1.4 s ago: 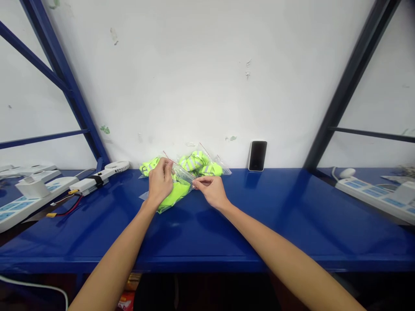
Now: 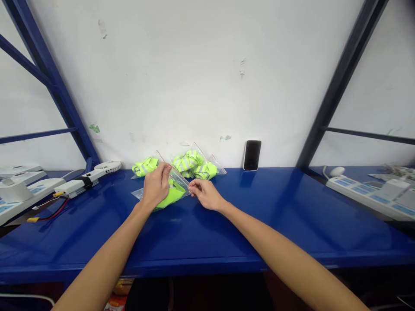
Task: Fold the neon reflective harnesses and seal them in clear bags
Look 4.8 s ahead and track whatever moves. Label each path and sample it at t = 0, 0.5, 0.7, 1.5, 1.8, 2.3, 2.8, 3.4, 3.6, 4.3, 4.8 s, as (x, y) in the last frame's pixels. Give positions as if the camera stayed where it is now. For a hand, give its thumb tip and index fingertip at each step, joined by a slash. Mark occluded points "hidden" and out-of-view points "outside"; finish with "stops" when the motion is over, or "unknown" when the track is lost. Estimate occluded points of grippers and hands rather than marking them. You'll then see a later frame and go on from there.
left hand: (170, 168)/(173, 170) (170, 167)/(172, 170) (170, 167)/(172, 171) (178, 173)/(180, 177) (178, 173)/(180, 176) (179, 173)/(180, 176) (179, 174)/(181, 176) stops

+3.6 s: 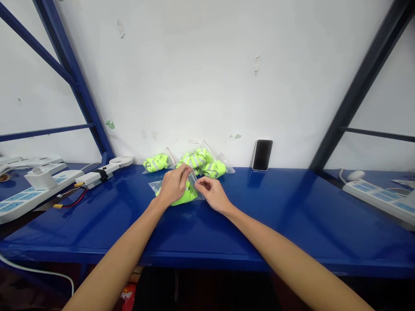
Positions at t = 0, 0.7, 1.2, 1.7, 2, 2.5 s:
right hand: (195, 185)/(195, 186) (196, 184)/(195, 184) (197, 188)/(198, 192) (196, 194)/(204, 200) (196, 190)/(205, 196) (201, 181)/(201, 187)

